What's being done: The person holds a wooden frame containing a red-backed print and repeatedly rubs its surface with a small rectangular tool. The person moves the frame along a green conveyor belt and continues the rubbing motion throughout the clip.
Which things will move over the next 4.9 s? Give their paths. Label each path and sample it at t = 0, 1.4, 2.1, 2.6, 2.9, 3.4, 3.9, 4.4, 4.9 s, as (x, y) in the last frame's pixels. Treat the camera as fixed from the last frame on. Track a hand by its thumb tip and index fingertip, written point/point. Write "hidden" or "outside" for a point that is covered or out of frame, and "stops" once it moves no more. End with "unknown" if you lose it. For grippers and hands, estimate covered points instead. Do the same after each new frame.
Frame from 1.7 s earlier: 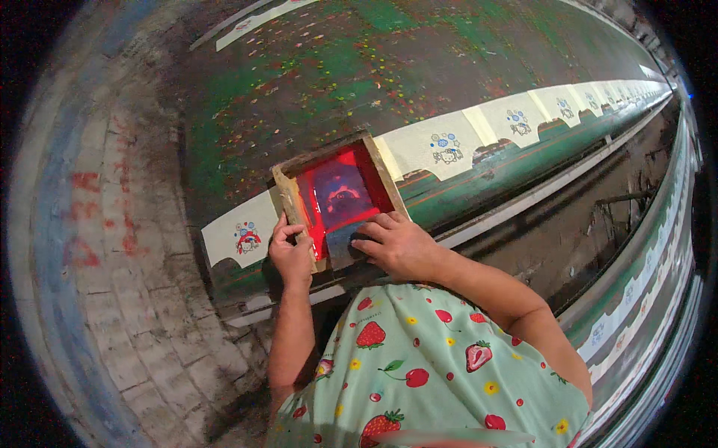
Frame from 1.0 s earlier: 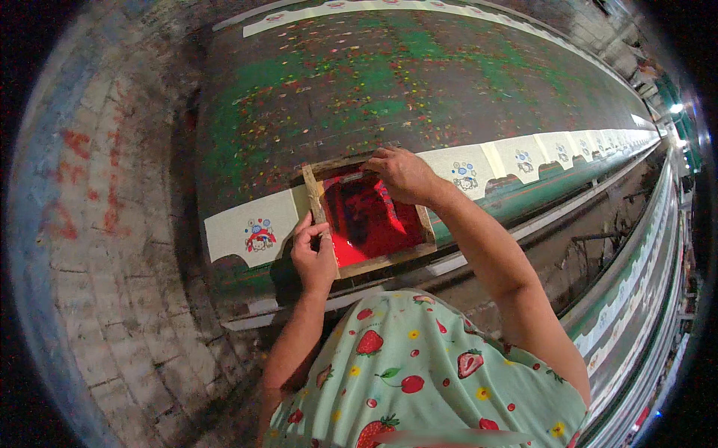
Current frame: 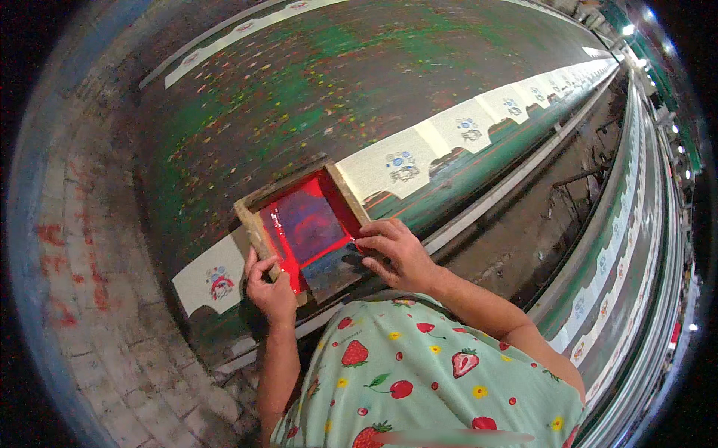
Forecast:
wooden screen-printing frame with red ink: (307, 232) (388, 182) (405, 175) (405, 177) (406, 178) (408, 169) (463, 138) (465, 138) (453, 146)
small rectangular squeegee: (334, 272) (433, 204) (396, 151) (413, 181) (429, 205) (435, 206) (485, 171) (486, 169) (493, 161)
left hand: (282, 270)/(275, 258) (363, 219)/(354, 207) (375, 206)/(370, 195) (378, 208)/(379, 200) (380, 208)/(375, 196) (382, 212)/(380, 202) (440, 173)/(439, 165) stops
right hand: (366, 264)/(359, 244) (460, 217)/(451, 202) (416, 149)/(399, 145) (436, 187)/(413, 178) (448, 216)/(427, 204) (469, 194)/(465, 178) (511, 169)/(508, 153) (518, 163)/(515, 149) (511, 176)/(505, 163)

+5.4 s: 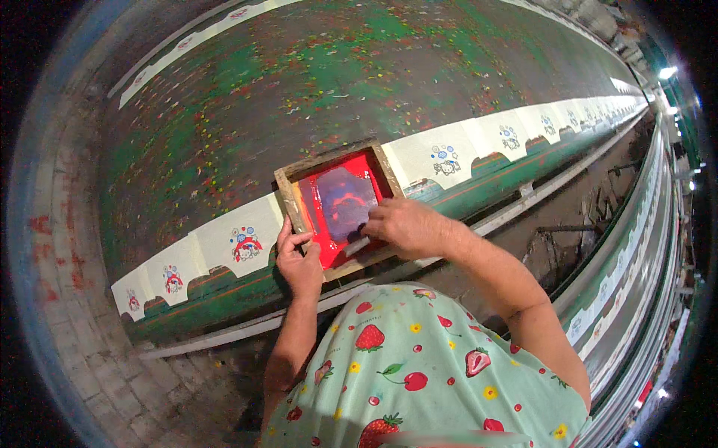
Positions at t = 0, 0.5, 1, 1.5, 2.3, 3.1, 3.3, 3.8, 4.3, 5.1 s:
wooden screen-printing frame with red ink: (343, 208) (351, 209) (349, 210) (349, 208) (440, 169) (432, 173) (431, 171) (445, 168) (444, 172) (482, 152)
small rectangular squeegee: (366, 240) (344, 182) (359, 245) (372, 250) (459, 208) (457, 206) (459, 195) (440, 144) (463, 200) (498, 186)
left hand: (312, 240)/(310, 235) (312, 238)/(314, 232) (314, 238)/(309, 227) (314, 244)/(313, 233) (402, 202)/(402, 194) (403, 202)/(403, 194) (406, 202)/(407, 194) (416, 199)/(419, 192) (417, 200)/(420, 192) (452, 181)/(455, 174)
right hand: (385, 240)/(366, 229) (368, 186)/(347, 174) (384, 258)/(364, 242) (413, 242)/(411, 222) (494, 208)/(494, 190) (470, 218)/(461, 203) (477, 200)/(461, 188) (461, 146)/(444, 136) (480, 211)/(464, 197) (522, 187)/(523, 171)

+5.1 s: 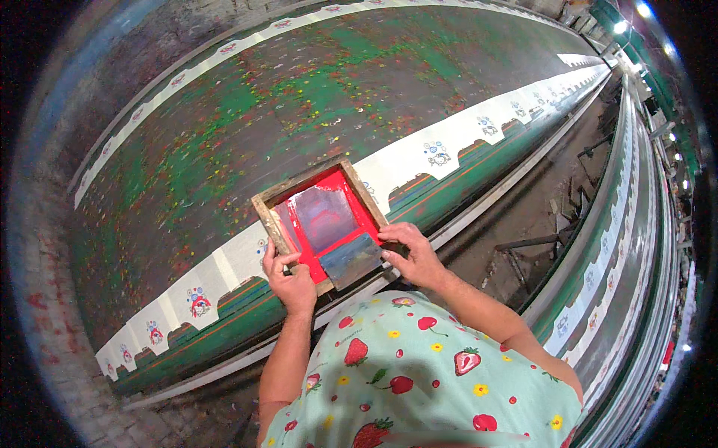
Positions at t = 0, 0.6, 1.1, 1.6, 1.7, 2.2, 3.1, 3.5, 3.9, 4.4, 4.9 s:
wooden screen-printing frame with red ink: (324, 226) (360, 205) (360, 205) (352, 212) (354, 209) (366, 206) (361, 207) (387, 188) (431, 164) stops
small rectangular squeegee: (351, 261) (385, 239) (382, 240) (383, 240) (383, 235) (354, 179) (384, 239) (412, 221) (451, 193) (450, 194) (464, 184)
left hand: (298, 264)/(297, 258) (329, 244)/(326, 237) (323, 248)/(319, 240) (328, 248)/(323, 240) (330, 247)/(326, 240) (336, 236)/(329, 226) (337, 246)/(332, 232) (361, 227)/(360, 217) (404, 201)/(405, 191) (398, 203)/(397, 194) (396, 203)/(395, 196)
right hand: (385, 255)/(381, 236) (422, 233)/(418, 215) (428, 234)/(422, 218) (397, 253)/(389, 242) (398, 245)/(390, 238) (377, 173)/(356, 167) (405, 250)/(396, 232) (445, 215)/(443, 198) (481, 190)/(478, 174) (486, 190)/(482, 174) (486, 195)/(482, 180)

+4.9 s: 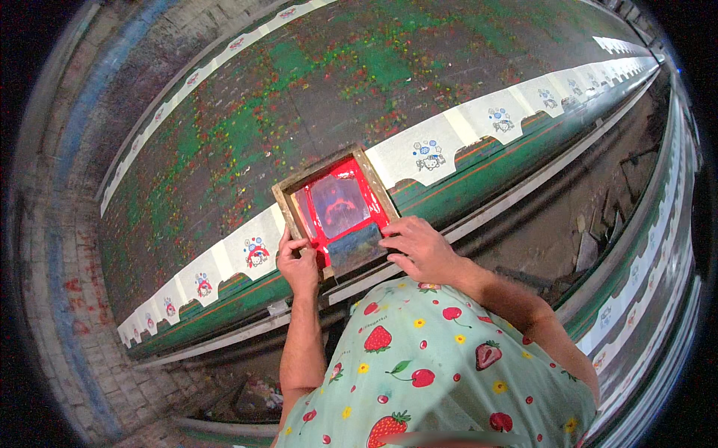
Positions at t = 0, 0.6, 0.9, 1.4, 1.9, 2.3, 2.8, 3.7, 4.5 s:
wooden screen-printing frame with red ink: (338, 211) (341, 210) (348, 210) (348, 210) (348, 213) (339, 212) (408, 174) (429, 165) (424, 173)
small rectangular squeegee: (356, 249) (357, 242) (345, 206) (338, 194) (356, 248) (359, 250) (433, 212) (451, 200) (451, 189)
left hand: (309, 248)/(306, 242) (319, 247)/(316, 241) (323, 246)/(320, 239) (324, 246)/(323, 239) (324, 247)/(322, 240) (317, 249)/(315, 241) (379, 214)/(379, 206) (394, 206)/(393, 199) (397, 209)/(395, 199)
right hand: (392, 261)/(384, 244) (375, 240)/(365, 234) (366, 194)/(350, 190) (358, 190)/(340, 183) (375, 257)/(360, 246) (387, 248)/(381, 228) (465, 208)/(464, 188) (491, 198)/(486, 180) (464, 183)/(448, 181)

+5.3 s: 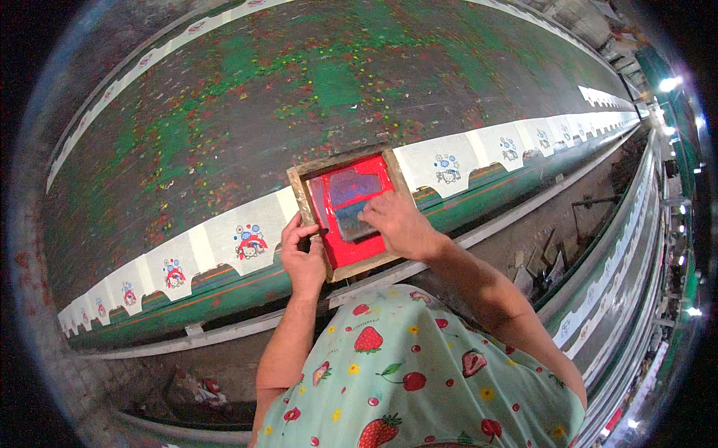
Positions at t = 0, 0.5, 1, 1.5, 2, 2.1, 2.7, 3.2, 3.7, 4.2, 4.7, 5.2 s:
wooden screen-printing frame with red ink: (355, 212) (356, 210) (384, 197) (442, 177) (443, 176) (443, 177) (433, 177) (441, 179) (440, 180) (438, 179) (478, 164) (501, 156)
small rectangular squeegee: (360, 221) (368, 251) (401, 240) (455, 214) (454, 214) (454, 214) (455, 210) (442, 156) (448, 186) (458, 214) (491, 200) (513, 188)
left hand: (317, 238)/(316, 229) (321, 241)/(319, 230) (344, 234)/(344, 222) (403, 208)/(406, 197) (400, 206)/(401, 198) (399, 207)/(401, 199) (406, 208)/(407, 199) (406, 201)/(405, 191) (407, 203)/(407, 192) (410, 208)/(409, 191) (447, 192)/(450, 180) (473, 180)/(475, 170)
right hand: (381, 227)/(365, 218) (385, 269)/(373, 254) (438, 242)/(439, 224) (486, 222)/(489, 204) (490, 223)/(492, 208) (487, 228)/(488, 212) (472, 218)/(460, 208) (457, 153)/(444, 148) (463, 193)/(450, 182) (470, 228)/(462, 214) (514, 200)/(516, 185) (535, 192)/(537, 177)

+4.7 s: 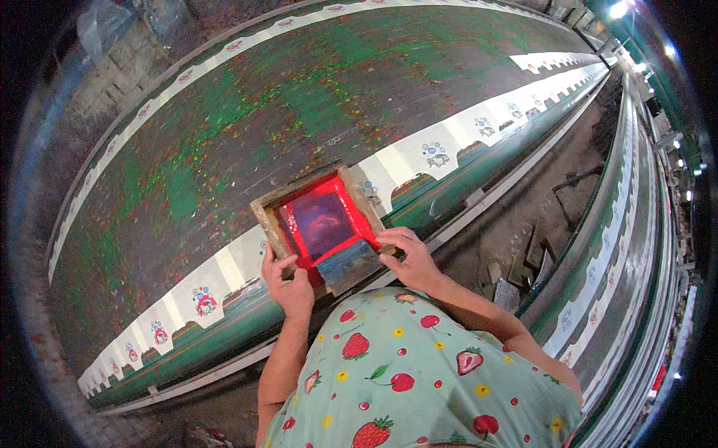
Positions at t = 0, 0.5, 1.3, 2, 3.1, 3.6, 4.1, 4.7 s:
wooden screen-printing frame with red ink: (322, 231) (364, 206) (361, 209) (368, 206) (366, 207) (407, 178) (432, 164) (432, 164)
small rectangular squeegee: (348, 268) (389, 239) (388, 239) (373, 198) (388, 239) (432, 209) (454, 194) (464, 185)
left hand: (296, 270)/(292, 259) (335, 244)/(332, 233) (336, 245)/(333, 236) (345, 242)/(342, 232) (341, 244)/(339, 235) (381, 214)/(380, 205) (405, 200)/(403, 191) (401, 204)/(399, 197)
right hand: (382, 259)/(380, 240) (426, 234)/(423, 215) (407, 250)/(395, 237) (388, 194)/(373, 192) (406, 251)/(391, 239) (458, 202)/(457, 184) (484, 190)/(479, 173) (489, 193)/(484, 178)

